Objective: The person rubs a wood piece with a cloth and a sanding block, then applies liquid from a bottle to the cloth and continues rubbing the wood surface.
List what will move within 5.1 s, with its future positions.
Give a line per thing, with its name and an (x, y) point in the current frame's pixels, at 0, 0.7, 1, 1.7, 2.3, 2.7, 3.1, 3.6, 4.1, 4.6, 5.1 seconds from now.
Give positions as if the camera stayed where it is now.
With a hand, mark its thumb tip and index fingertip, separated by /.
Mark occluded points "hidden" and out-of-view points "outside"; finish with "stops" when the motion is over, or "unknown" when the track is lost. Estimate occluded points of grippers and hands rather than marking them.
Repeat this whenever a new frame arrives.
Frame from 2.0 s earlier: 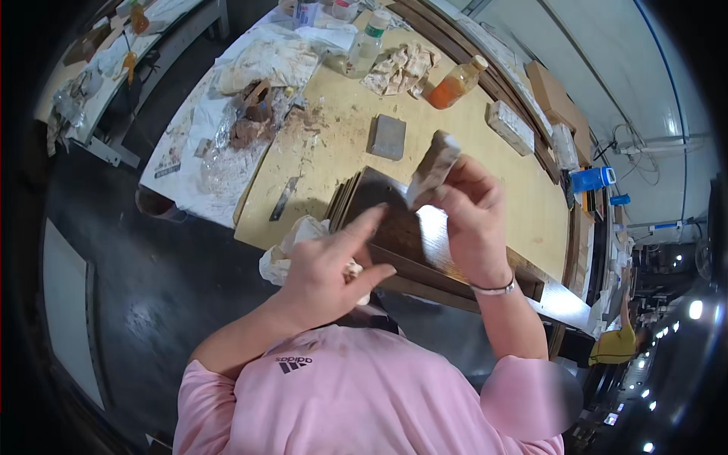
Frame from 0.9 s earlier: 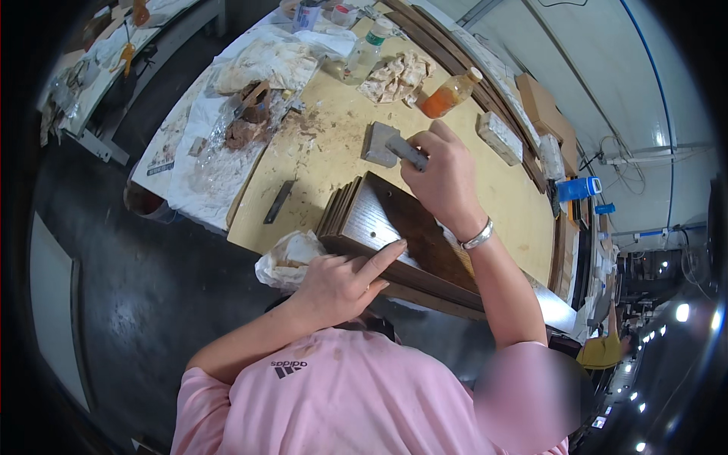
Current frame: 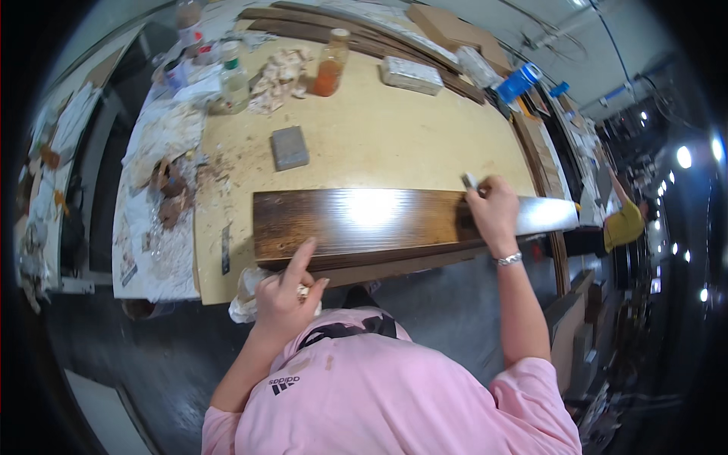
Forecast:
worn gray sanding block: (471, 185) (488, 184) (521, 190) (535, 190) (564, 197) (564, 199) (561, 195) (576, 225) (564, 226) (558, 228) (418, 241)
stained white cloth: (253, 296) (293, 311) (331, 288) (375, 268) (371, 268) (380, 274) (376, 276) (367, 273) (368, 271) (381, 260) (237, 278)
left hand: (318, 283)/(309, 239) (279, 284)/(277, 245) (316, 240)/(310, 209) (380, 201)/(372, 186) (377, 198)/(360, 185) (388, 195)/(362, 184) (382, 194)/(359, 182) (377, 195)/(349, 183) (378, 195)/(353, 182) (385, 197)/(375, 185) (243, 212)/(253, 195)
right hand: (468, 186)/(480, 194) (488, 188)/(494, 193) (521, 191)/(523, 193) (540, 194)/(542, 195) (564, 202)/(564, 199) (564, 204)/(563, 198) (561, 197)/(559, 191) (572, 229)/(575, 221) (562, 228)/(567, 220) (555, 230)/(561, 225) (417, 250)/(427, 238)

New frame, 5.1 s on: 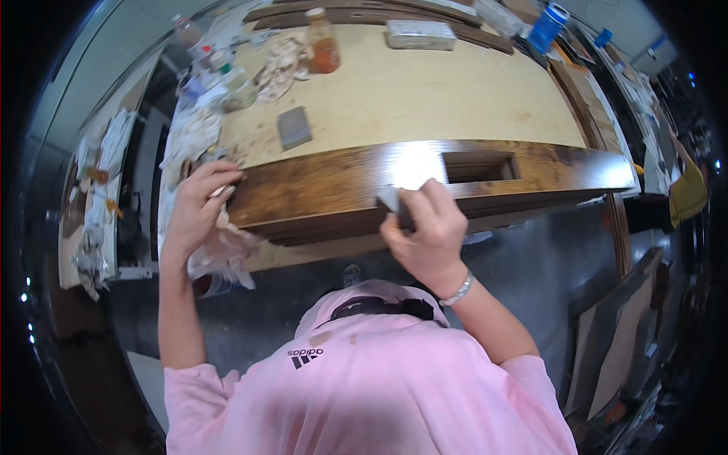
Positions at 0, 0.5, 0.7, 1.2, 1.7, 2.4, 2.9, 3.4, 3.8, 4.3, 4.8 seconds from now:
worn gray sanding block: (395, 204) (262, 229) (227, 231) (505, 204) (498, 199) (514, 193) (616, 191) (631, 188) (580, 142) (488, 152) (190, 215)
stained white cloth: (225, 248) (207, 267) (219, 261) (199, 256) (282, 225) (280, 225) (277, 235) (261, 254) (427, 198) (440, 223) (252, 273)
left hand: (227, 191)/(236, 175) (185, 228)/(188, 218) (194, 222)/(198, 213) (164, 203)/(171, 189) (336, 182)/(344, 144) (323, 185)/(338, 144) (301, 185)/(308, 148) (248, 160)/(245, 158) (423, 134)/(431, 119) (455, 193)/(440, 160) (204, 228)/(192, 230)
right hand: (399, 215)/(403, 199) (270, 237)/(267, 235) (245, 236)/(243, 235) (497, 205)/(507, 210) (495, 198)/(503, 205) (508, 192)/(520, 199) (614, 185)/(615, 195) (636, 179)/(636, 183) (587, 146)/(586, 130) (501, 158)/(491, 136) (477, 181)/(468, 147)

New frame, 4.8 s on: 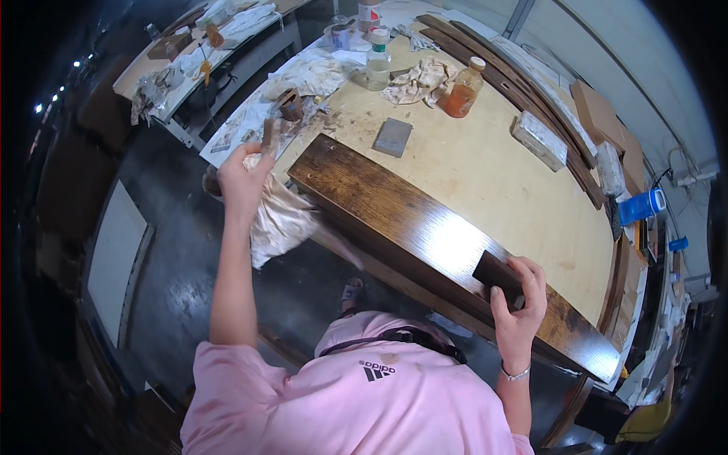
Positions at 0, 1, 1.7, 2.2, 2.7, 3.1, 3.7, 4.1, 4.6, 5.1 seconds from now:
stained white cloth: (279, 218) (278, 201) (270, 191) (270, 195) (518, 287) (531, 321) (552, 325) (611, 354) (528, 317) (558, 330)
left hand: (272, 155)/(261, 148) (306, 123)/(311, 113) (318, 138)/(319, 137) (301, 130)/(304, 127) (542, 303)/(564, 234) (446, 215)/(441, 207) (438, 206)/(436, 200) (443, 206)/(438, 199) stops
right hand: (498, 291)/(511, 261) (488, 294)/(508, 267) (487, 292)/(507, 265) (482, 291)/(504, 263) (521, 287)/(523, 265) (548, 320)/(558, 298) (564, 327)/(575, 308) (617, 360)/(615, 361) (536, 320)/(551, 302) (573, 334)/(581, 323)

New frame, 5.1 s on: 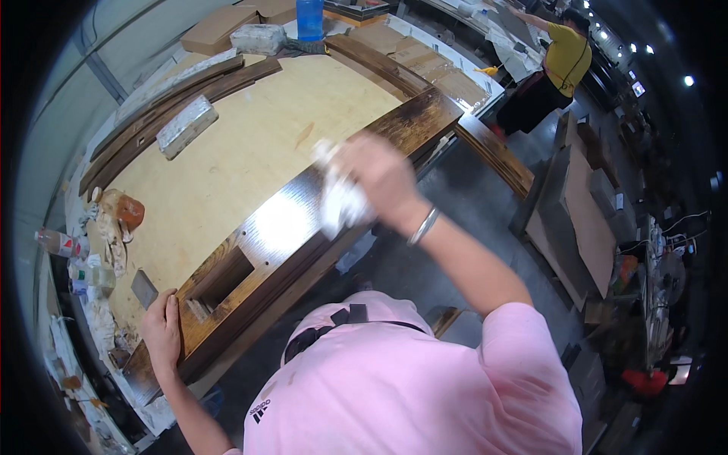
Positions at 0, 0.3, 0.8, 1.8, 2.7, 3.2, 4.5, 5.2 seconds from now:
worn gray sanding block: hidden hidden hidden hidden hidden hidden (138, 397) (135, 379)
stained white cloth: (338, 191) (343, 188) (368, 187) (128, 337) (132, 397) (129, 365) (164, 421) (176, 408)
long dark wooden board with rectangular slot: (250, 250) (250, 250) (250, 250) (250, 250) (214, 242) (235, 267) (135, 365) (135, 365)
left hand: (170, 297)/(172, 294) (171, 297)/(172, 293) (169, 299)/(170, 294) (134, 351)/(136, 338) (136, 409)/(129, 403) (137, 373)/(131, 368) (161, 411)/(156, 403) (203, 387)/(166, 369)
right hand: (356, 168)/(344, 155) (354, 178)/(356, 164) (391, 167)/(392, 155) (293, 265)/(250, 221) (248, 204)/(247, 181) (287, 262)/(249, 212) (147, 407)/(133, 388) (139, 375)/(130, 377)

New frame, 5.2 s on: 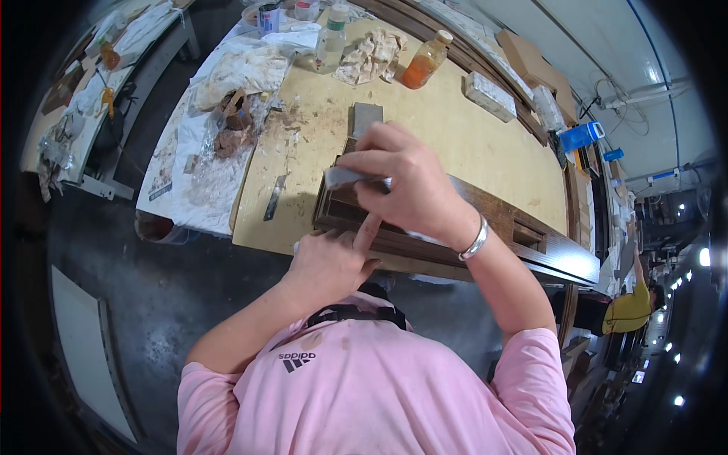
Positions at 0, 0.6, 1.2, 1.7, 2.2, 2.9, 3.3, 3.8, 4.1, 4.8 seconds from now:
worn gray sanding block: (350, 177) (370, 113) (407, 152) (468, 169) (467, 171) (470, 171) (469, 171) (371, 137) (543, 215) (508, 207)
stained white cloth: (300, 246) (327, 254) (355, 264) (293, 179) (311, 152) (311, 152) (316, 135) (256, 174) (198, 187) (411, 190)
gray rectangular sanding sponge: (366, 119) (366, 119) (366, 119) (366, 119) (379, 89) (334, 130) (414, 133) (410, 109) stops
left hand: (370, 265)/(373, 212) (376, 269)/(380, 201) (368, 264)/(373, 199) (309, 146)/(324, 130) (365, 115)/(381, 84) (340, 150)/(344, 107) (334, 148)/(334, 121) (253, 138)/(255, 121) (190, 143)/(192, 129) (395, 235)/(440, 188)
right hand: (370, 184)/(348, 166) (371, 128)/(360, 113) (402, 154)/(412, 160) (466, 171)/(468, 170) (469, 172)/(469, 174) (474, 170)/(472, 174) (469, 169)/(471, 170) (372, 144)/(382, 148) (535, 211)/(539, 218) (509, 212)/(511, 217)

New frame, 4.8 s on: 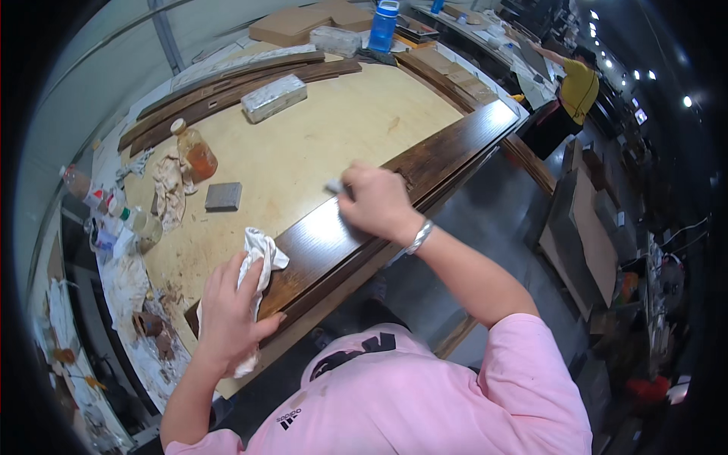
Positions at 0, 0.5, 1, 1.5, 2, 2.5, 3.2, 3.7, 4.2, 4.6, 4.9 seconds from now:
worn gray sanding block: (339, 189) (438, 122) (458, 122) (499, 93) (463, 93) (257, 161) (185, 249) (176, 260) (174, 329) stops
stained white cloth: (257, 273) (242, 271) (264, 257) (259, 257) (268, 287) (290, 249) (290, 249) (290, 249) hidden hidden hidden
clear plastic bottle with green label: (139, 225) (139, 225) (139, 225) (139, 225) (139, 225) (139, 225) (139, 214) (144, 300) (165, 372) (153, 364) (153, 360)
left hand: (274, 319)/(257, 263) (263, 326)/(242, 270) (273, 257)/(260, 252) (264, 251)/(252, 250) (282, 225)/(269, 226) (136, 338)/(132, 334) (161, 221)/(139, 220) (180, 308)/(159, 298) (196, 386)/(170, 384) (183, 384)/(156, 377) (181, 382)/(154, 373)
right hand: (342, 193)/(352, 190) (437, 126)/(443, 129) (459, 125)/(461, 125) (498, 93)/(502, 94) (462, 91)/(457, 91) (254, 161)/(254, 163) (179, 241)/(186, 253) (171, 254)/(176, 265) (167, 327)/(175, 332) (163, 324)/(172, 331) (163, 324)/(170, 328)

